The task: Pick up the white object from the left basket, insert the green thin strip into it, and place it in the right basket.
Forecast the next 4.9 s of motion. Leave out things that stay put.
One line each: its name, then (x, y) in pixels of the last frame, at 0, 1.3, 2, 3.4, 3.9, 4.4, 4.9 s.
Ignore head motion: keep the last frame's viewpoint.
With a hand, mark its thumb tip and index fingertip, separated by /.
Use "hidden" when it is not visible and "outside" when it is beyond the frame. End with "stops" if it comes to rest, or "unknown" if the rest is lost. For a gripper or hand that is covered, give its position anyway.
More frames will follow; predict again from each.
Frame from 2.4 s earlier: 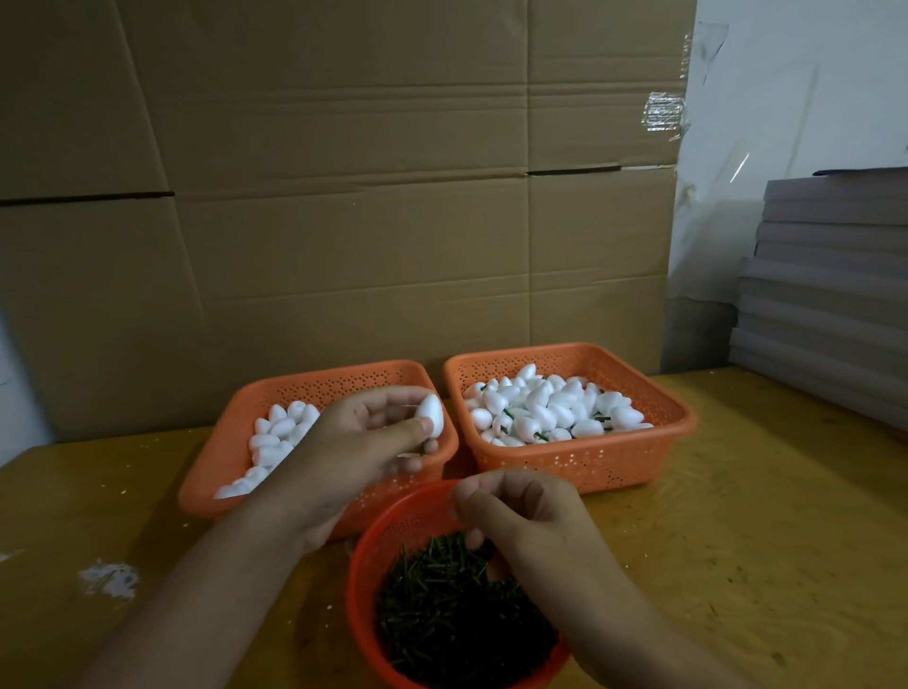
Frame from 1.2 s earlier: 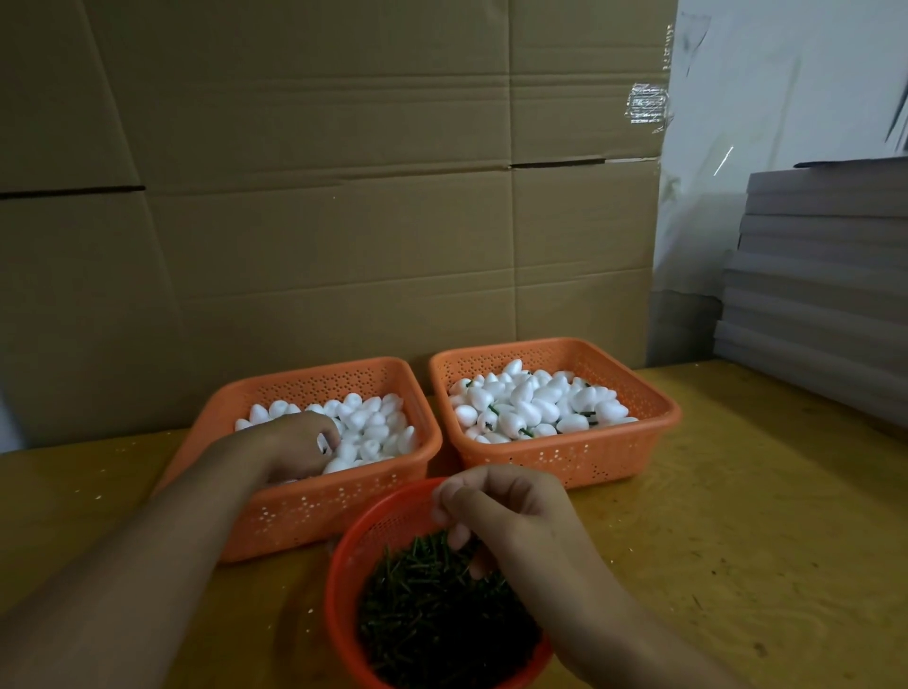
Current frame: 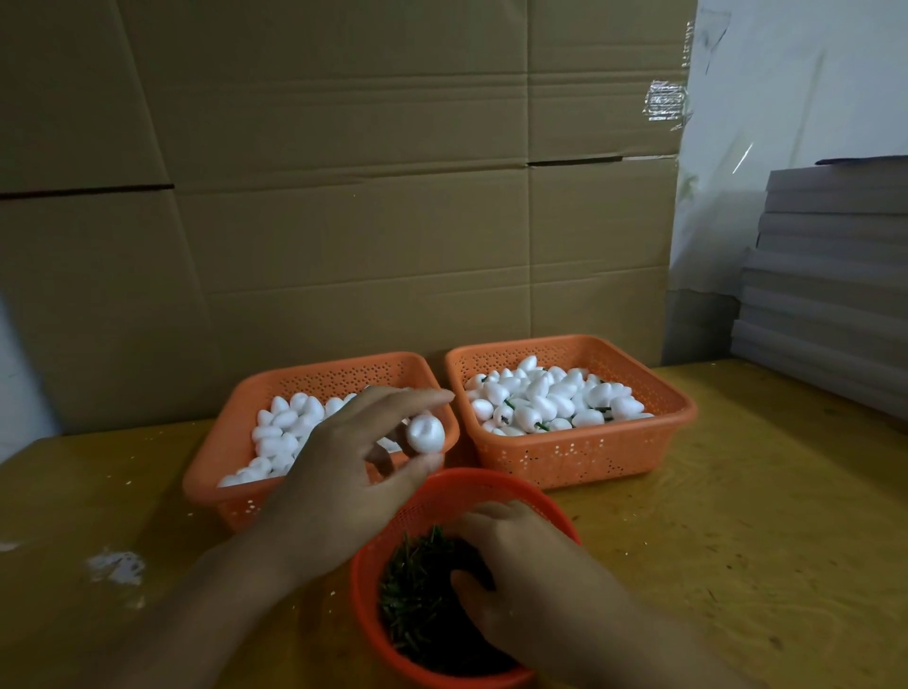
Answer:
white foam bud: (426, 433) (410, 422) (409, 416) (436, 450) (441, 456) (451, 463) (450, 449)
thin green stem: hidden hidden (477, 486) (482, 442) (475, 448) (476, 457) hidden
left hand: (441, 457)/(458, 398) (414, 393)/(447, 399) (400, 395)/(427, 401) (444, 470)/(449, 427) (449, 478)/(455, 436) (460, 481)/(463, 441) (441, 461)/(448, 425)
right hand: (449, 567)/(431, 529) (453, 542)/(469, 543) (488, 508)/(448, 487) (505, 440)/(493, 439) (496, 442)/(486, 444) (484, 448)/(474, 467) (460, 478)/(451, 494)

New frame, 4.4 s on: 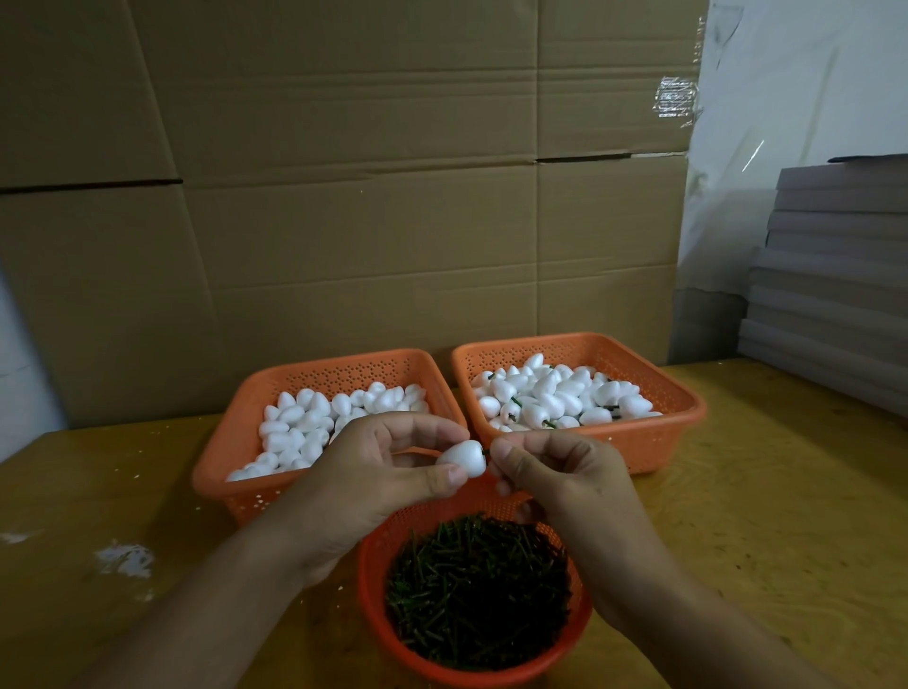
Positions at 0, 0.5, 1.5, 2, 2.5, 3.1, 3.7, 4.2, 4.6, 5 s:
white foam bud: (464, 459) (464, 445) (466, 456) (465, 447) (452, 430) (575, 325) (600, 376) stops
white foam bud: hidden hidden hidden hidden hidden hidden hidden hidden (407, 372) (447, 425)
thin green stem: (487, 453) hidden hidden hidden (452, 468) (568, 352) hidden hidden hidden hidden
left hand: (470, 478)/(473, 437) (452, 458)/(458, 421) (468, 468)/(478, 431) (471, 466)/(477, 422) (461, 441)/(468, 408) (548, 312)/(530, 308) (374, 448)/(366, 439) (388, 457)/(376, 458) (417, 394)/(417, 361) (460, 458)/(468, 411)
right hand: (494, 445)/(484, 464) (470, 474)/(461, 490) (461, 485)/(454, 516) (463, 479)/(458, 496) (455, 485)/(450, 505) (454, 513)/(442, 523) (454, 510)/(443, 526) (459, 511)/(443, 525) stops

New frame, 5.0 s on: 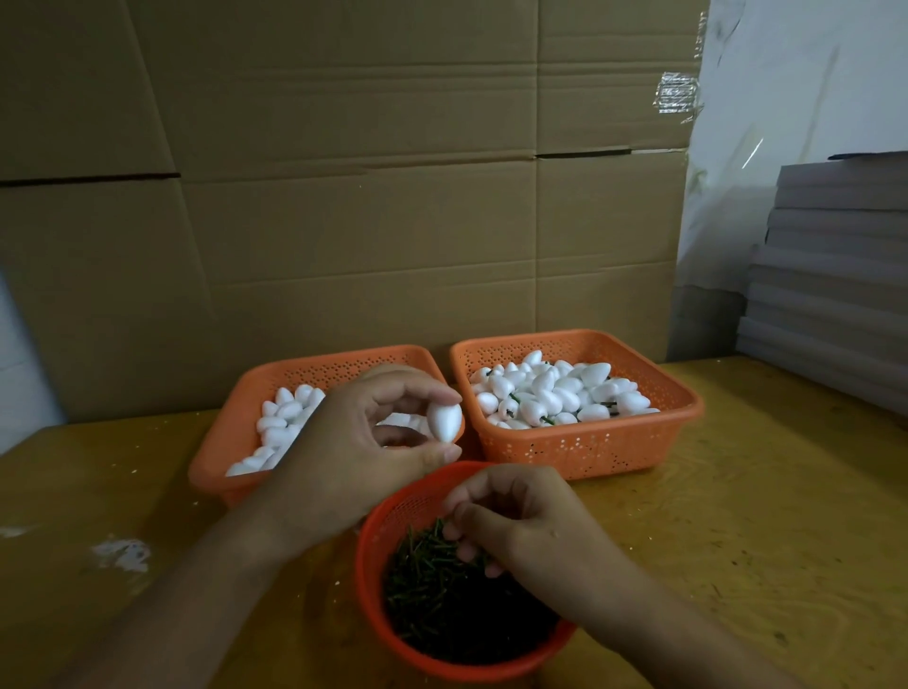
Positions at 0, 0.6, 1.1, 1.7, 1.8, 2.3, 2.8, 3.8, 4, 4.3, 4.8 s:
white foam bud: (444, 420) (432, 413) (432, 399) (442, 422) (428, 411) (422, 406) (432, 421) (461, 445) (466, 451) (461, 447) (477, 429)
thin green stem: hidden hidden hidden hidden hidden (473, 496) (473, 473) (488, 438) (486, 445) hidden hidden
left hand: (457, 453)/(465, 406) (429, 380)/(461, 412) (429, 374)/(457, 399) (447, 406)/(455, 404) (425, 383)/(451, 400) (415, 392)/(430, 389) (429, 419)/(444, 404) (456, 454)/(463, 414) (465, 462)/(470, 422) (464, 458)/(467, 420) (477, 436)/(471, 401)
right hand: (459, 507)/(444, 515) (457, 542)/(435, 520) (461, 562)/(439, 550) (444, 549)/(430, 558) (439, 536)/(432, 540) (466, 475)/(460, 478) (474, 463)/(470, 461) (500, 437)/(491, 437) (490, 447)/(481, 448) (484, 451)/(475, 451) (472, 463)/(469, 473)

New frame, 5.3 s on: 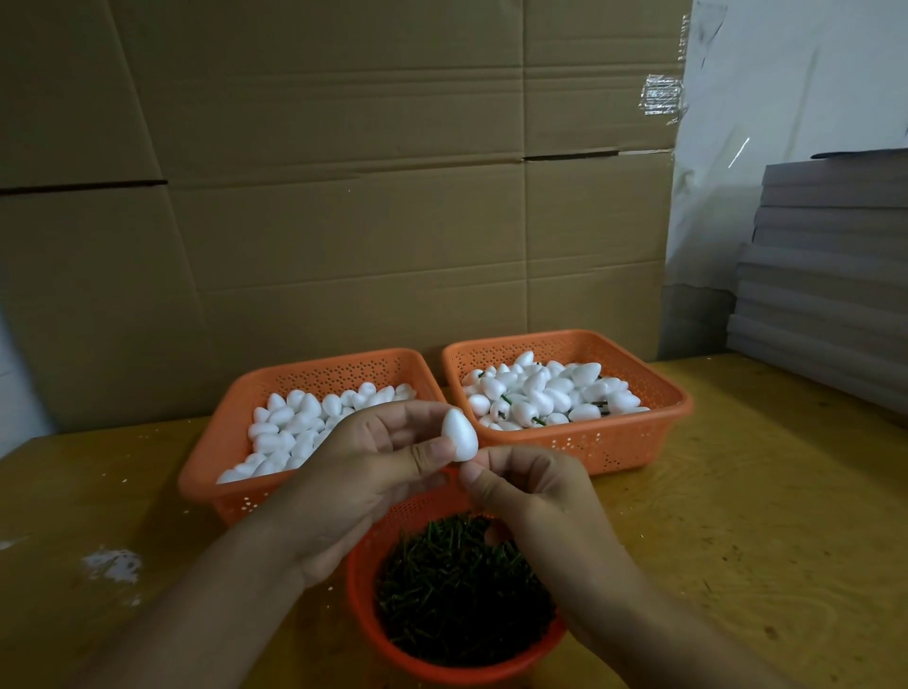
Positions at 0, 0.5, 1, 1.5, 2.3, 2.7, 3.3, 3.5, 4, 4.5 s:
white foam bud: hidden hidden hidden hidden hidden hidden hidden hidden (395, 380) (453, 443)
left hand: (467, 441)/(472, 415) (452, 434)/(472, 411) (474, 440)/(473, 416) (466, 446)/(474, 415) (505, 379)/(504, 364) (366, 434)/(351, 429) (398, 431)/(408, 408) (397, 429)/(429, 403) (405, 386)/(402, 374) (460, 470)/(466, 430)
right hand: (458, 464)/(446, 486) (462, 457)/(446, 476) (462, 459)/(446, 479) (459, 457)/(445, 476) (447, 483)/(439, 499) (442, 486)/(435, 504) (450, 484)/(438, 499) (450, 483)/(440, 498) (451, 489)/(442, 501) (457, 587)/(440, 556)

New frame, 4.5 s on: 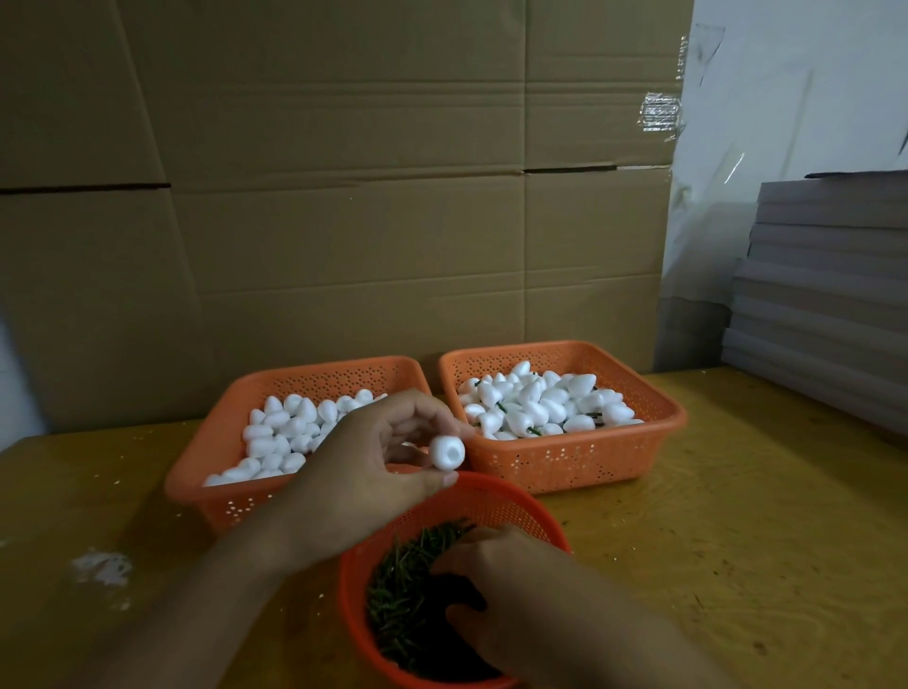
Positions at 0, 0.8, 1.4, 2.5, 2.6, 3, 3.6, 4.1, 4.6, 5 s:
white foam bud: (447, 452) (421, 418) (439, 439) (428, 420) (432, 425) (432, 425) (429, 442) (444, 453) (438, 453) (444, 462)
left hand: (454, 480)/(460, 440) (415, 386)/(459, 414) (458, 469)/(449, 427) (439, 433)/(445, 400) (442, 438)/(442, 403) (442, 441)/(437, 409) (444, 468)/(451, 420) (459, 478)/(466, 431) (450, 480)/(462, 428) (444, 495)/(471, 424)
right hand: (449, 597)/(432, 566) (440, 596)/(438, 570) (449, 569)/(439, 554) (474, 473)/(468, 450) (476, 471)/(472, 449) (485, 462)/(470, 434) (483, 454)/(478, 455) (473, 458)/(466, 468) (465, 461)/(458, 473) (457, 484)/(442, 507)

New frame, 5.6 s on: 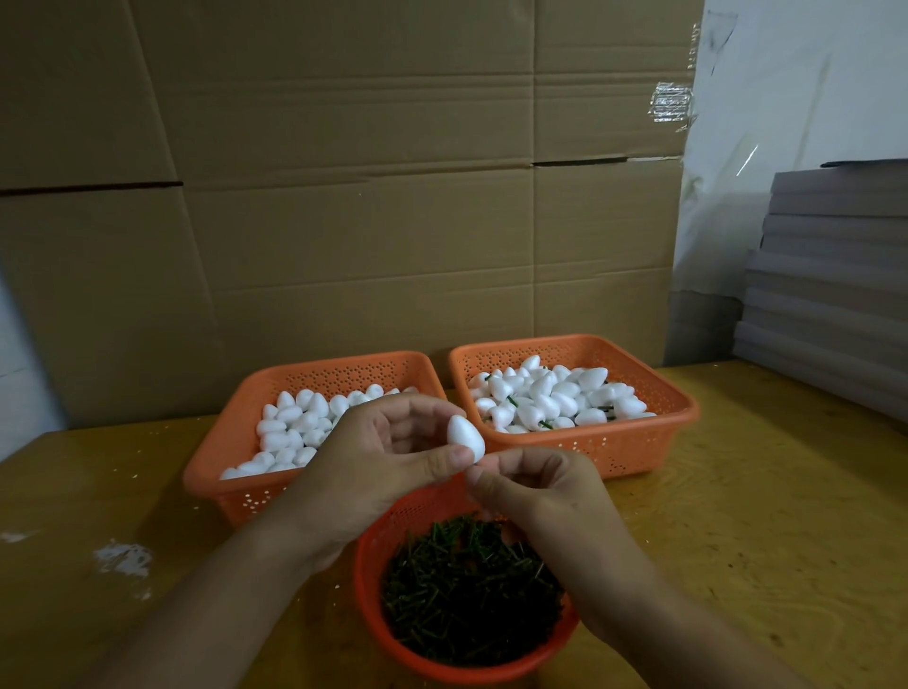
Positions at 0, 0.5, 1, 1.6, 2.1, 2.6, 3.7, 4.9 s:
white foam bud: (465, 439) (464, 441) (471, 433) (485, 388) hidden hidden hidden hidden
white foam bud: hidden hidden hidden hidden hidden hidden (424, 437) (442, 448)
left hand: (471, 456)/(472, 418) (462, 452)/(478, 416) (471, 456)/(475, 414) (484, 391)/(488, 374) (475, 341)/(472, 329) (352, 447)/(355, 442) (444, 456)/(450, 419) (457, 474)/(463, 431)
right hand: (468, 470)/(462, 487) (464, 470)/(453, 493) (467, 468)/(459, 489) (459, 499)/(449, 489) (465, 504)/(448, 497) (469, 503)/(449, 497) (470, 504)/(452, 501) (463, 517)/(474, 537)

